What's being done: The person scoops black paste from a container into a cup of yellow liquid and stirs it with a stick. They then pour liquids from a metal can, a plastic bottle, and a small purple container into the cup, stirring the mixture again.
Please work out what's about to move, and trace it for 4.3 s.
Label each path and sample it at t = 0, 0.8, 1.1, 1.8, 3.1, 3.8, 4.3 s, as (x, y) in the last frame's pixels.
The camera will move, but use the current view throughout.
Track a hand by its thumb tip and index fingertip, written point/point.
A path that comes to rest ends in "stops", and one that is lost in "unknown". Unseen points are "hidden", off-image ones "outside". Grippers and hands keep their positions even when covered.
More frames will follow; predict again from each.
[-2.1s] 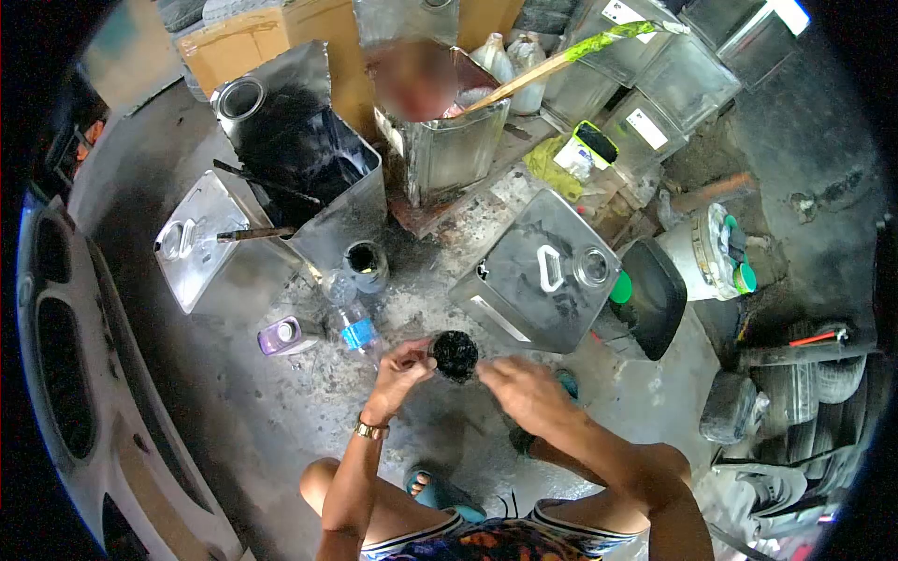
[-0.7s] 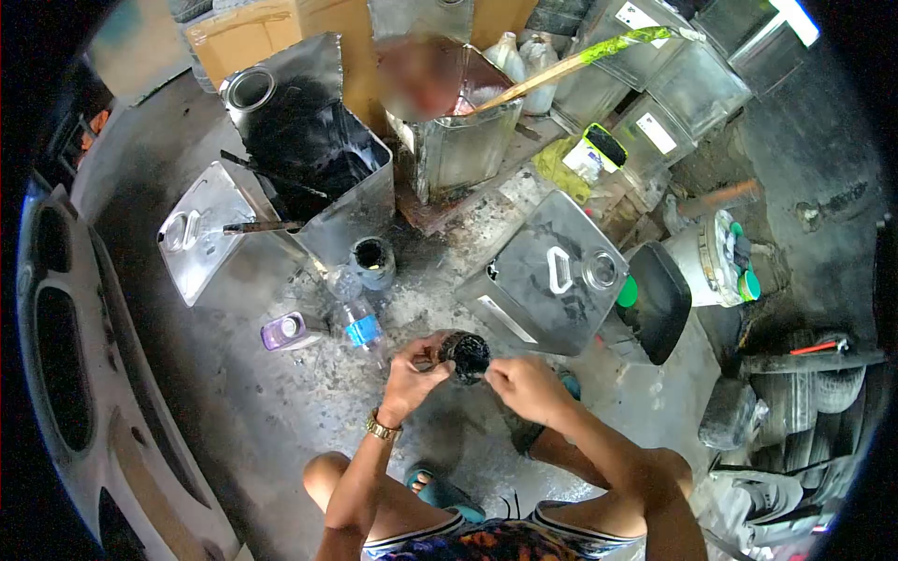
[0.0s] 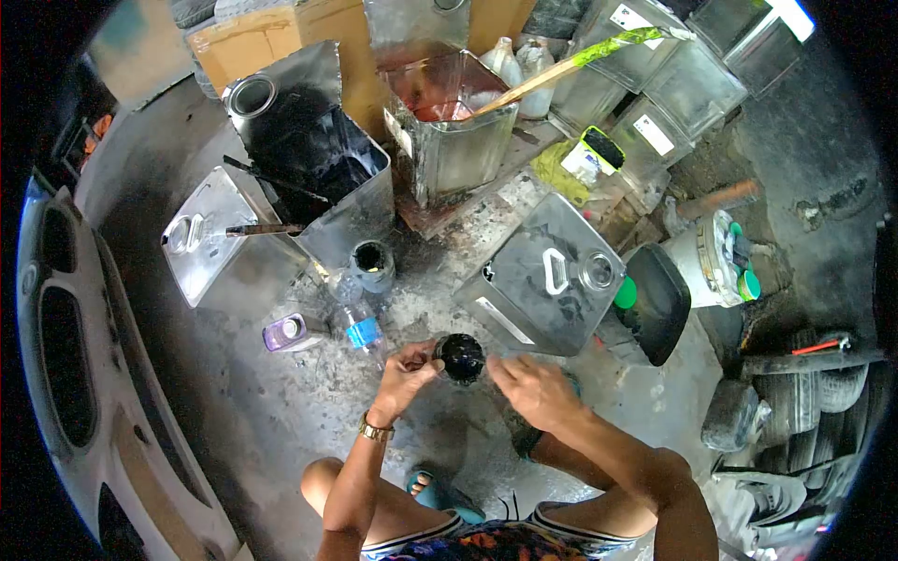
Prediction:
small plastic cup of black paste: (459, 359) (441, 354) (418, 384) (396, 389) stops
small wooden stirring stick: (480, 362) (460, 362) (442, 390) hidden (413, 397) stops
large square metal can with white handle and punctured corner: (546, 276) (546, 276) (546, 276) (546, 276) (484, 324) (452, 341) (438, 350)
left hand: (440, 361)/(436, 343) (424, 362)/(417, 342) (404, 383)/(398, 369) (492, 351)/(488, 338) (519, 326)/(494, 291) (433, 353)/(416, 347) (401, 366)/(392, 367)
right hand: (510, 383)/(500, 359) (478, 395)/(485, 342) (635, 372)/(634, 329) (614, 342)/(605, 336) (583, 291)/(547, 289) (595, 267)/(567, 280) (582, 268)/(560, 282)

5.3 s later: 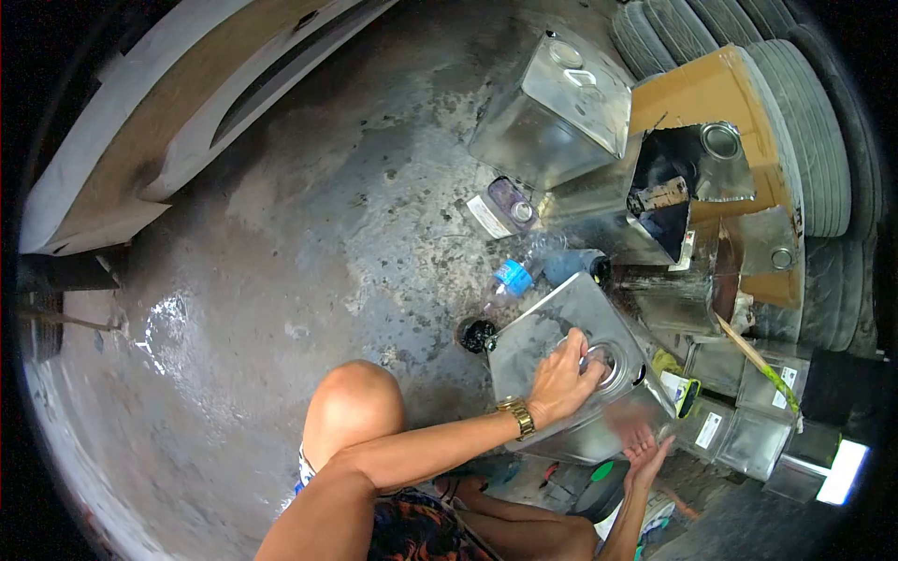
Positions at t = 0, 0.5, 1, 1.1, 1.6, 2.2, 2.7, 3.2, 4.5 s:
large square metal can with white handle and punctured corner: (578, 369) (582, 371) (581, 371) (581, 370) (580, 379) (578, 394) (608, 396) (618, 393) (618, 393)
left hand: (597, 356)/(579, 349) (602, 357)/(583, 352) (597, 363)/(578, 353) (597, 361)/(578, 354) (622, 396)/(606, 382) (663, 426)/(643, 413) (687, 422)/(673, 413) (655, 414)/(675, 381) (482, 330)/(469, 314)
right hand: (673, 437)/(643, 423) (680, 441)/(648, 429) (683, 440)/(649, 426) (683, 439)/(649, 426) (656, 443)/(622, 430) (611, 438)/(593, 421) (580, 448)/(567, 439) (495, 392)/(511, 368) (497, 357)/(501, 351)

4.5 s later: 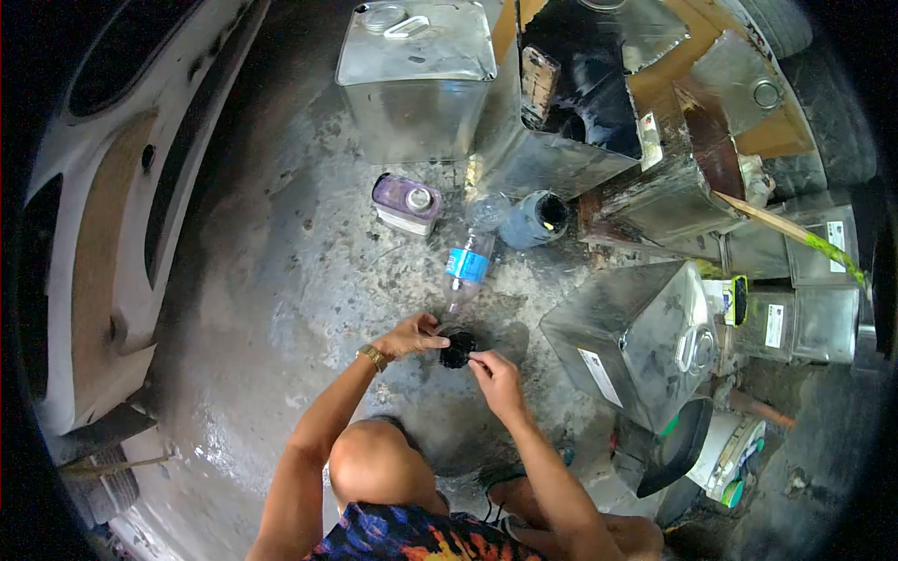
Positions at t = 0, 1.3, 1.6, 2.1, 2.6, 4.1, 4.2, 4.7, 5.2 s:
small plastic cup of black paste: (456, 349) (504, 346) (502, 346) (514, 351) (438, 330) (389, 327) (388, 326) (383, 327) (371, 321)
small wooden stirring stick: (467, 355) (546, 350) (555, 382) (598, 373) (508, 326) (401, 349) (409, 338) (398, 326) (374, 335)
left hand: (447, 338)/(437, 323) (490, 356)/(475, 335) (479, 354)/(465, 338) (498, 376)/(470, 330) (413, 366)/(400, 327) (352, 361)/(352, 327) (344, 360)/(345, 326) (339, 362)/(341, 327) (326, 358)/(331, 321)
right hand: (470, 362)/(473, 353) (583, 355)/(573, 358) (597, 431)/(595, 415) (673, 406)/(668, 395) (565, 355)/(564, 342) (408, 386)/(391, 363) (421, 386)/(403, 360) (399, 372)/(379, 341) (370, 389)/(350, 359)

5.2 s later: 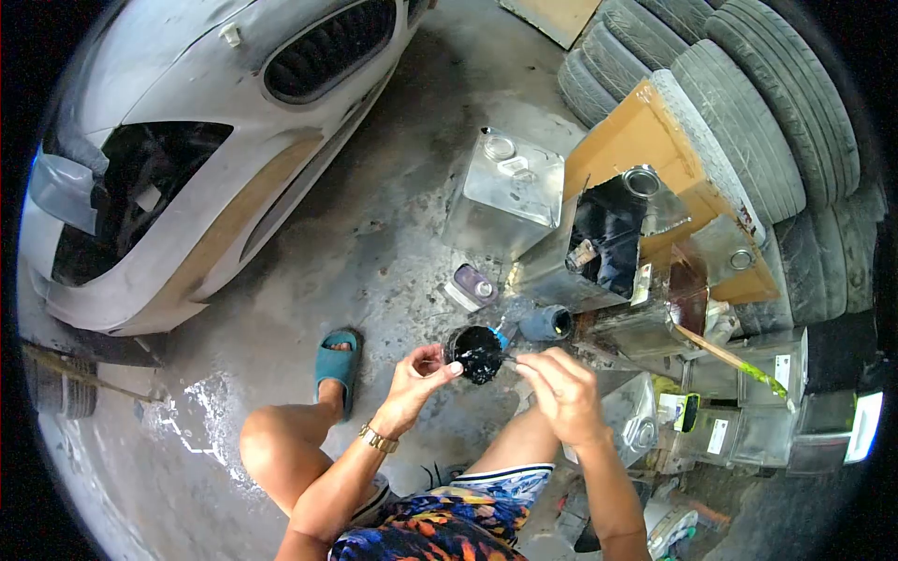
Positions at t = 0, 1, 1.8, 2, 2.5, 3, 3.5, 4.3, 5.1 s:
left hand: (458, 366)/(446, 349) (464, 366)/(448, 350) (466, 364)/(450, 347) (468, 366)/(453, 349) (467, 366)/(453, 349) (470, 365)/(454, 350) (472, 363)/(455, 349) (475, 369)/(457, 353) (480, 368)/(459, 354)
right hand: (525, 369)/(524, 358) (508, 369)/(507, 361) (521, 368)/(518, 356) (524, 366)/(523, 354) (531, 379)/(530, 366) (520, 369)/(520, 364) (527, 351)/(529, 343) (532, 356)/(535, 347) (536, 358)/(530, 362)

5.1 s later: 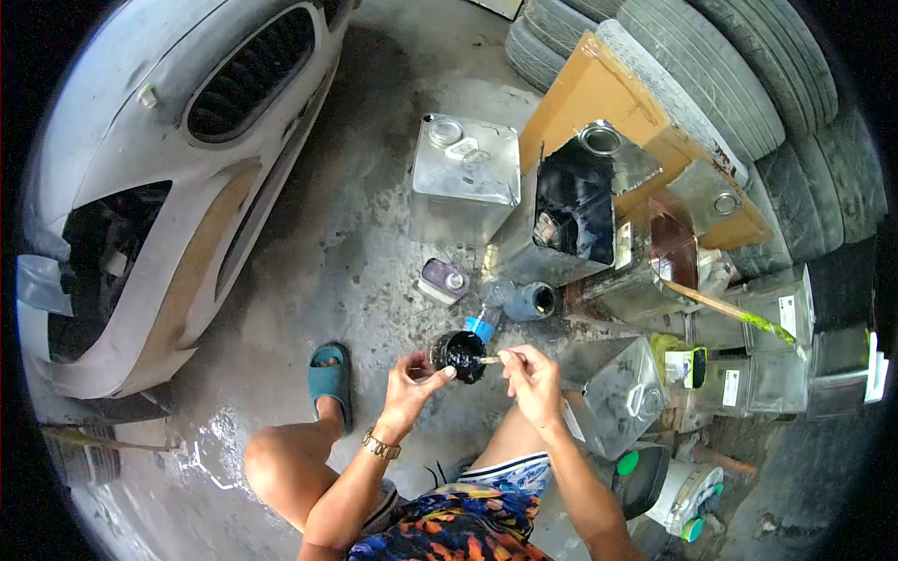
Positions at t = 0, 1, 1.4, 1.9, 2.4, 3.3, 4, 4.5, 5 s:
small wooden stirring stick: (488, 360) (517, 366) (511, 370) (489, 371) (477, 377) (485, 377) (509, 380) (511, 370) (489, 373)
right hand: (505, 351)/(500, 356) (540, 366)/(535, 362) (538, 385)/(537, 374) (502, 379)/(500, 366) (503, 383)/(496, 372) (504, 390)/(500, 377) (540, 394)/(537, 379) (548, 381)/(545, 376) (505, 364)/(500, 367)

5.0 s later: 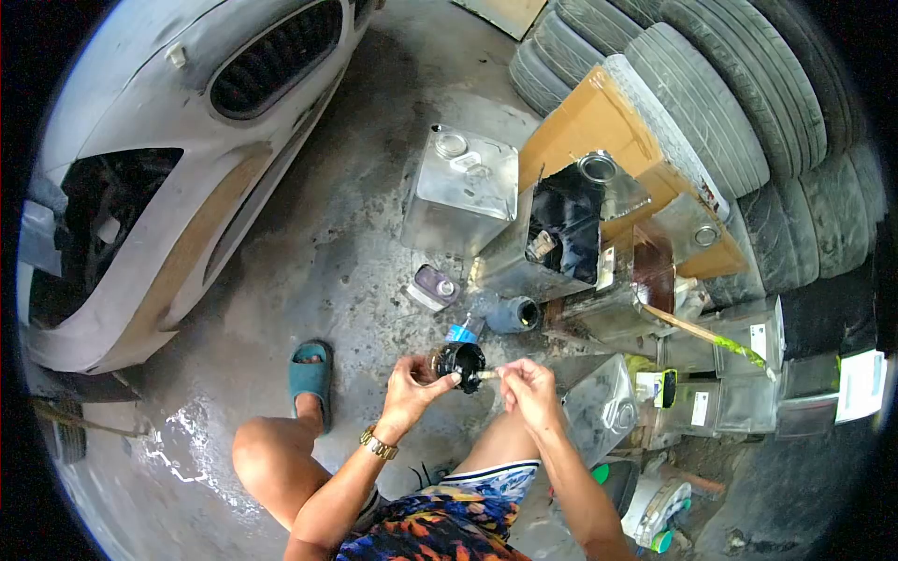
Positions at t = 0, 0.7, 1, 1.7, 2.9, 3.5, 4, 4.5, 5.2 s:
small wooden stirring stick: (485, 374) (491, 359) (477, 368) (481, 353) (488, 360) (507, 359) (537, 355) (506, 371) (531, 366)
left hand: (454, 376)/(429, 363) (451, 373)/(422, 357) (449, 372)/(423, 357) (452, 372)/(428, 358) (445, 367)/(426, 356) (443, 362)/(430, 353) (442, 359)/(428, 347) (443, 356)/(438, 349) (453, 365)/(441, 348)
right hand: (501, 367)/(496, 370) (501, 360)/(499, 349) (495, 367)/(492, 357) (492, 362)/(490, 357) (498, 361)/(497, 354) (539, 374)/(540, 365) (574, 375)/(576, 364) (526, 394)/(526, 384) (564, 380)/(563, 370)

